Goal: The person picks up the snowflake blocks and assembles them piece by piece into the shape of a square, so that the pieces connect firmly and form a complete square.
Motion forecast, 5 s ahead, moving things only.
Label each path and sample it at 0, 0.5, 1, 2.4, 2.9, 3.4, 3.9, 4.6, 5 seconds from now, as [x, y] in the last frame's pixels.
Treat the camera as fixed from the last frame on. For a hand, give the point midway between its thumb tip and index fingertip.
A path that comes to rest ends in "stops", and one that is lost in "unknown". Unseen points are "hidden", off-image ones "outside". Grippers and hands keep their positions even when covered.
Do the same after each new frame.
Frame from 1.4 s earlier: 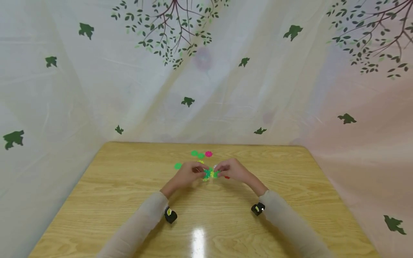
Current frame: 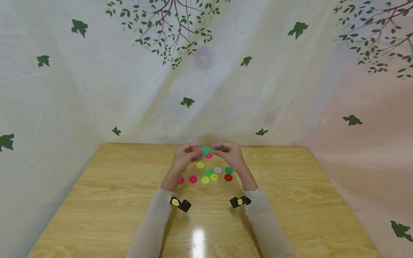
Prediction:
light green snowflake block: [210, 150] [211, 152] [210, 153] [211, 155] [209, 156] [208, 155] [209, 158] stops
red snowflake block: [228, 178] [228, 178] [228, 178] [228, 178] [228, 178] [228, 178] [227, 179] [225, 159] [221, 156]
left hand: [203, 149] [205, 151] [204, 152] [206, 154] [204, 155] [202, 154] [206, 156] stops
right hand: [212, 149] [214, 150] [214, 152] [212, 154] [221, 162] [228, 176] [228, 181] [224, 158] [222, 154]

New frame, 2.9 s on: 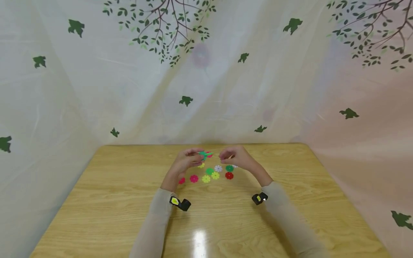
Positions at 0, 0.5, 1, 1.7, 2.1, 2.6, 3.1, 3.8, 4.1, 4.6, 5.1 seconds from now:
red snowflake block: [229, 176] [229, 176] [228, 177] [225, 157] [221, 153] stops
right hand: [221, 160] [228, 174] [228, 179] [224, 155] [221, 152] stops

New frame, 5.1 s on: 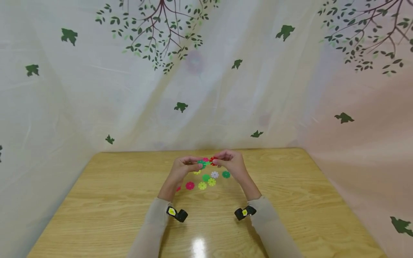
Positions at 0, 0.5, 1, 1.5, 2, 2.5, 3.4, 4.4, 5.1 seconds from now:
teal snowflake block: [201, 164] [201, 164] [194, 164] [192, 163] [190, 161] stops
light green snowflake block: [207, 163] [206, 163] hidden hidden hidden hidden [193, 160] stops
red snowflake block: [214, 161] [213, 161] [211, 161] [207, 160] [204, 161] [202, 160] stops
teal snowflake block: [226, 174] [226, 174] [226, 174] [226, 174] [226, 174] [226, 174] [223, 173] [213, 157] [207, 157]
right hand: [214, 159] [214, 159] [211, 158] [207, 157] [216, 160] [223, 171] [223, 175] [215, 157] [208, 158]

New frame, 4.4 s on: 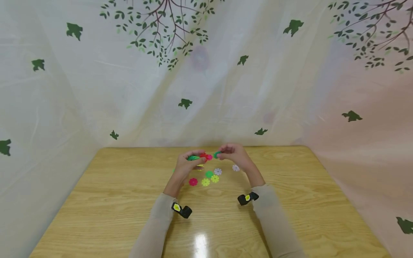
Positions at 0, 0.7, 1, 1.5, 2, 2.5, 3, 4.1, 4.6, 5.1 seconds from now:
teal snowflake block: [217, 155] [211, 154] [211, 154] [212, 154] [211, 154] [211, 155] [210, 155] [206, 152] stops
white snowflake block: [236, 168] [236, 168] [236, 168] [236, 168] [236, 168] [236, 168] [236, 168] [235, 168] [235, 167] [223, 154]
right hand: [218, 154] [212, 155] [212, 154] [213, 153] [213, 153] [212, 155] [212, 153] [235, 168] [234, 168] [223, 153]

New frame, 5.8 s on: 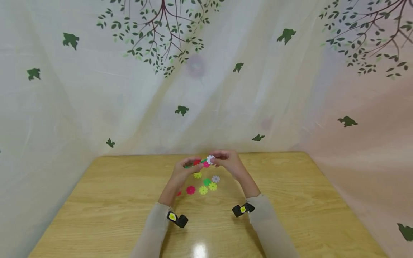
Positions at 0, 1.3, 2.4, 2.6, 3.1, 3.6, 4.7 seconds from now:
teal snowflake block: [187, 166] hidden hidden hidden [190, 178] [191, 182] [189, 181]
red snowflake block: [197, 162] [196, 161] [197, 162] [198, 163] [200, 171] [201, 173] [193, 170]
teal snowflake block: [204, 161] [203, 161] [205, 162] [205, 163] hidden hidden [196, 162]
white snowflake block: [210, 160] [209, 159] [209, 160] [209, 160] [210, 162] [209, 162] [197, 156]
right hand: [211, 157] [210, 156] [210, 157] [210, 157] [210, 158] [209, 158] [213, 180]

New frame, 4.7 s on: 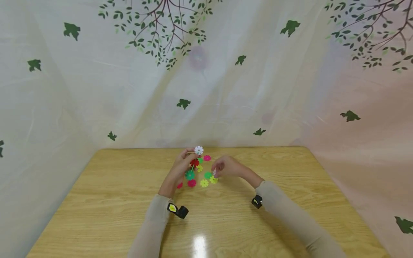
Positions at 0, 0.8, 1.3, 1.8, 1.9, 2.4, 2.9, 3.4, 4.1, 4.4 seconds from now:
teal snowflake block: [190, 175] [190, 174] [191, 173] [196, 169] [198, 169] [199, 170] [201, 172] [204, 176] stops
light green snowflake block: [192, 169] [192, 168] [193, 166] [198, 162] [199, 162] [200, 164] [202, 166] [203, 169] stops
red snowflake block: [194, 163] [193, 162] [194, 160] [199, 156] [200, 156] [201, 158] [203, 159] [203, 162] stops
yellow snowflake block: [214, 180] [213, 178] [213, 176] [214, 157] [214, 154] [213, 147] [213, 147] [210, 149] stops
left hand: [198, 153] [196, 153] [197, 151] [201, 147] [202, 147] [203, 149] stops
right hand: [214, 174] [214, 179] [214, 176] [214, 156] [215, 153] [215, 147] [215, 147] [211, 149] stops

